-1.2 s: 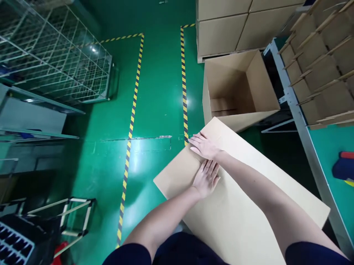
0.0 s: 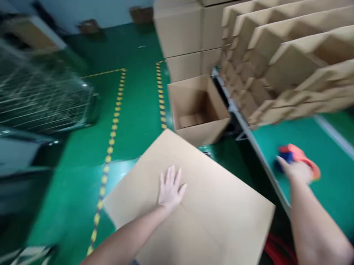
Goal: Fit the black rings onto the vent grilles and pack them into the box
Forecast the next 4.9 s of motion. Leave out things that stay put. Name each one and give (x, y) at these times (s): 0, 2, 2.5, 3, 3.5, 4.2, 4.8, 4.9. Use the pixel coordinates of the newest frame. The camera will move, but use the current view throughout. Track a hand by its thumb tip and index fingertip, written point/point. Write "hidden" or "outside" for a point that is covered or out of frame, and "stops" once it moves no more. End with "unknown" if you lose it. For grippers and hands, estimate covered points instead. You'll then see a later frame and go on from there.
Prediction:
large closed cardboard box: (191, 206) (189, 214) stops
blue and orange tape dispenser: hidden (111, 176) (120, 181) (127, 180) (128, 181) (190, 237) outside outside

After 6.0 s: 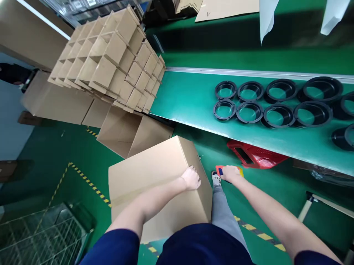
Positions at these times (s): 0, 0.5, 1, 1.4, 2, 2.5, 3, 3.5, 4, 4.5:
blue and orange tape dispenser: (227, 172) (227, 184) (194, 195) (193, 192) (193, 194) outside (220, 254) outside (123, 262) (104, 253)
left hand: (203, 182)/(199, 180) (215, 166)/(217, 169) (174, 124)/(173, 126) (174, 122)/(174, 123) (178, 133)/(177, 134) (173, 143)/(173, 138) (177, 235)/(178, 222) (144, 255)/(151, 248) (111, 159)/(109, 161) (119, 163)/(120, 157)
right hand: (221, 175)/(223, 174) (224, 191)/(226, 187) (189, 195)/(194, 200) (186, 193)/(193, 196) (188, 196)/(194, 201) outside (216, 249)/(221, 256) outside unknown

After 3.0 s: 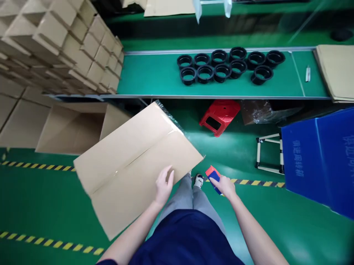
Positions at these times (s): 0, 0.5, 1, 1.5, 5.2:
large closed cardboard box: (136, 166) (136, 166) (136, 166) (136, 166) (130, 180)
blue and orange tape dispenser: (215, 179) (157, 216) (123, 233) (92, 249) hidden
left hand: (175, 171)/(174, 167) (148, 197)/(152, 198) (72, 152)/(68, 154) (86, 157)/(85, 151) (99, 242)/(114, 233)
right hand: (210, 177)/(216, 181) (150, 221)/(160, 217) unknown

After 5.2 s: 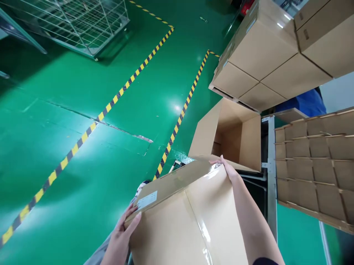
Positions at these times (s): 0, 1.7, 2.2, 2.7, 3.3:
large closed cardboard box: (188, 217) (208, 264) outside outside outside
left hand: (139, 213)/(137, 208) (138, 207)/(142, 197) (261, 263)/(254, 248) outside outside
right hand: (222, 155)/(212, 164) (137, 197)/(139, 185) outside unknown

